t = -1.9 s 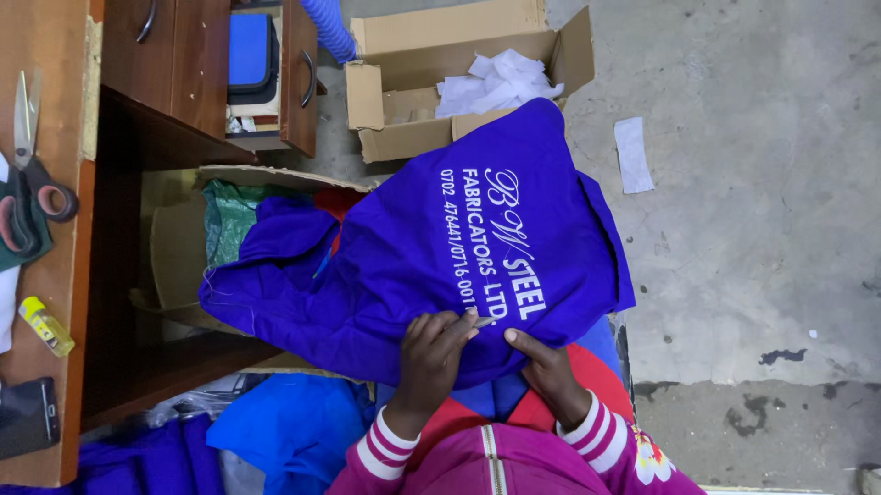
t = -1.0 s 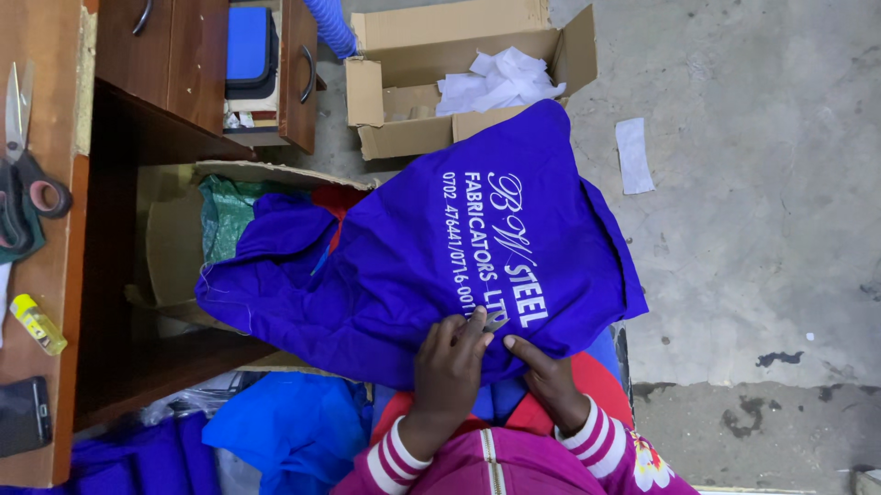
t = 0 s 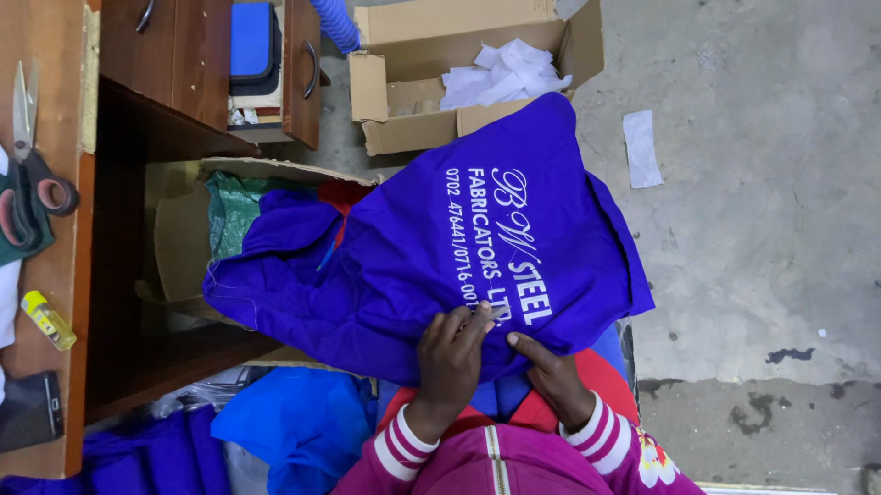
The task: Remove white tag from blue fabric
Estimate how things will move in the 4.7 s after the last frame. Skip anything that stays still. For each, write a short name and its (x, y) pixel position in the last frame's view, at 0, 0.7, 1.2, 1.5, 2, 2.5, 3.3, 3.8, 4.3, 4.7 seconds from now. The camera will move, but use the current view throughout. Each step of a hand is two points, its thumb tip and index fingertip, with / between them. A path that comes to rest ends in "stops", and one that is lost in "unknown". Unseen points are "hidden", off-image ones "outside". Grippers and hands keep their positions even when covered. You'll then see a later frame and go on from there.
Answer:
small pink thread snips: (485, 318) (485, 327) (487, 327) (488, 327) (484, 322) (471, 318) (472, 316) (469, 312) stops
left hand: (490, 331)/(489, 311) (486, 341)/(483, 314) (487, 342)/(484, 316) (492, 342)/(487, 316) (488, 336)/(487, 316) (473, 336)/(467, 311) (472, 329)/(471, 310) (472, 326)/(468, 308) (462, 328)/(455, 305) (468, 327)/(463, 302)
right hand: (518, 352)/(512, 341) (520, 354)/(512, 344) (521, 355)/(511, 346) (525, 354)/(511, 346) (524, 353)/(511, 346) (510, 361)/(500, 328) (512, 357)/(508, 317) (510, 357)/(511, 317) (510, 364)/(508, 333) (517, 388)/(510, 374)

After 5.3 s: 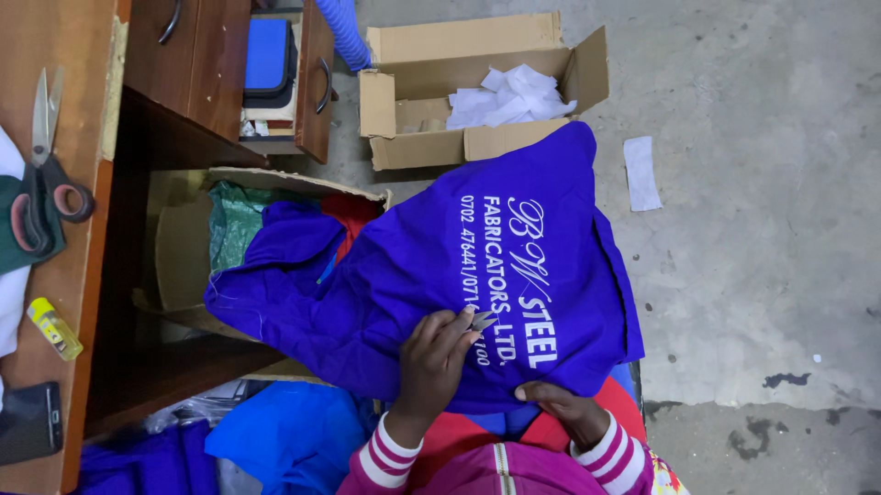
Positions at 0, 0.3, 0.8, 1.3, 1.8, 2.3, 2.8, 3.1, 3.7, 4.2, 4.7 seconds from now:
small pink thread snips: (476, 323) (472, 322) (479, 325) (476, 331) (463, 331) (454, 330) (456, 327) (455, 325) (453, 325) (454, 330) (459, 331)
left hand: (475, 339)/(472, 316) (469, 339)/(469, 316) (476, 341)/(476, 319) (476, 344)/(477, 327) (461, 348)/(461, 318) (451, 345)/(455, 316) (460, 337)/(464, 318) (454, 337)/(453, 314) (452, 336)/(455, 313) (453, 346)/(454, 319) (455, 344)/(461, 325)
right hand: (530, 410)/(521, 400) (534, 406)/(517, 404) (524, 407)/(510, 402) (518, 404)/(517, 357) (544, 412)/(535, 399) (516, 405)/(514, 314) (519, 406)/(509, 323) (522, 404)/(520, 314) (539, 410)/(532, 397) (561, 423)/(539, 418) (562, 428)/(542, 422)

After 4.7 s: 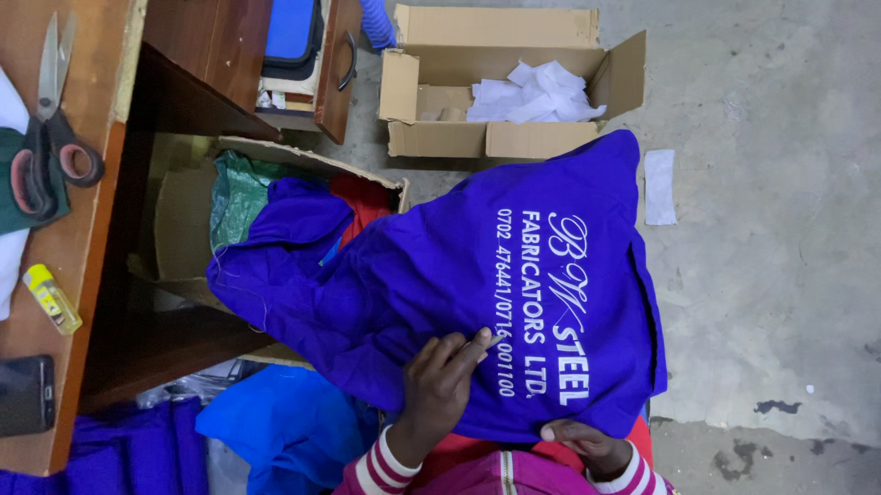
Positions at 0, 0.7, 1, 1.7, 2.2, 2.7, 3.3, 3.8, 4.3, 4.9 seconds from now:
small pink thread snips: (485, 345) (508, 387) (516, 398) (515, 405) (505, 335) (505, 328) (506, 322) (510, 327) (508, 320) (511, 318)
left hand: (478, 358)/(489, 340) (522, 408)/(519, 347) (524, 418)/(530, 359) (525, 435)/(541, 382) (507, 348)/(511, 317) (510, 342)/(514, 312) (506, 338)/(508, 313) (504, 335)/(514, 323) (504, 334)/(507, 315) (508, 337)/(511, 312)
right hand: (569, 449)/(550, 440) (566, 458)/(557, 433) (572, 334)/(596, 299) (534, 308)/(546, 330) (539, 306)/(539, 317) (526, 309)/(534, 303) (537, 302)/(539, 305) (535, 306)/(536, 307) (535, 306)/(537, 310) (538, 305)/(536, 301)

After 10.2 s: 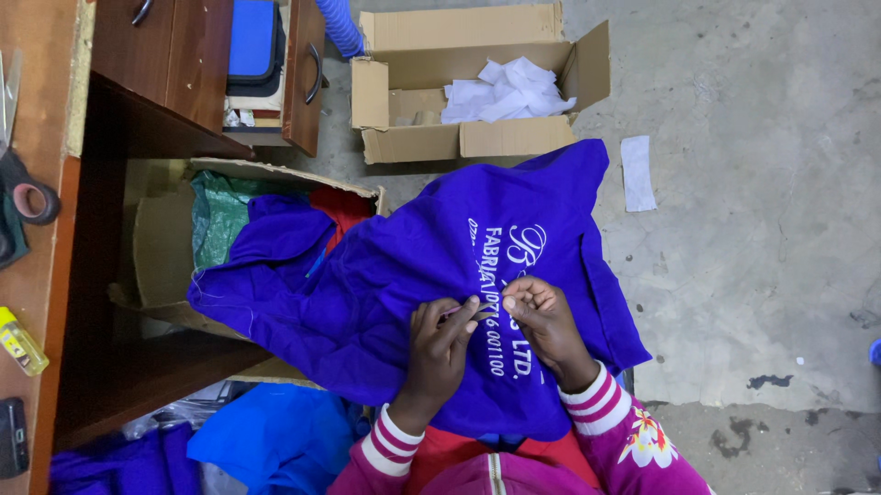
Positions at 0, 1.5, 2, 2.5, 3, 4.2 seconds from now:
blue garment with white lettering: (445, 292) (446, 289) (451, 296) (455, 299) (444, 303) (433, 313)
small pink thread snips: (474, 315) (477, 332) (475, 365) (471, 353) (382, 334) (330, 320)
left hand: (473, 330)/(481, 305) (484, 343)/(488, 318) (492, 375)/(490, 335) (473, 362)/(486, 332) (416, 340)/(401, 328) (335, 315)/(318, 289)
right hand: (506, 307)/(506, 300) (552, 296)/(562, 287) (631, 298)/(611, 311) (611, 303)/(598, 284) (552, 345)/(542, 307) (564, 371)/(533, 331)

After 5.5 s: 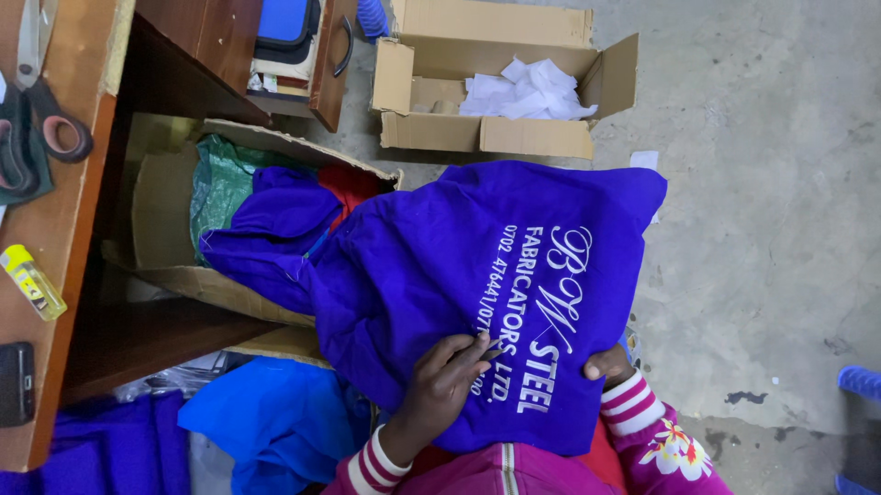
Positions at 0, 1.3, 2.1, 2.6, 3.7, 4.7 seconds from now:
small pink thread snips: (486, 352) (493, 330) stops
left hand: (488, 373)/(487, 342) (487, 343)/(499, 324) (488, 342)/(500, 322) stops
right hand: (584, 380)/(560, 333) (581, 371)/(559, 330) (585, 365)/(578, 265) (581, 373)/(560, 331) (580, 371)/(557, 330) (574, 369)/(553, 326)

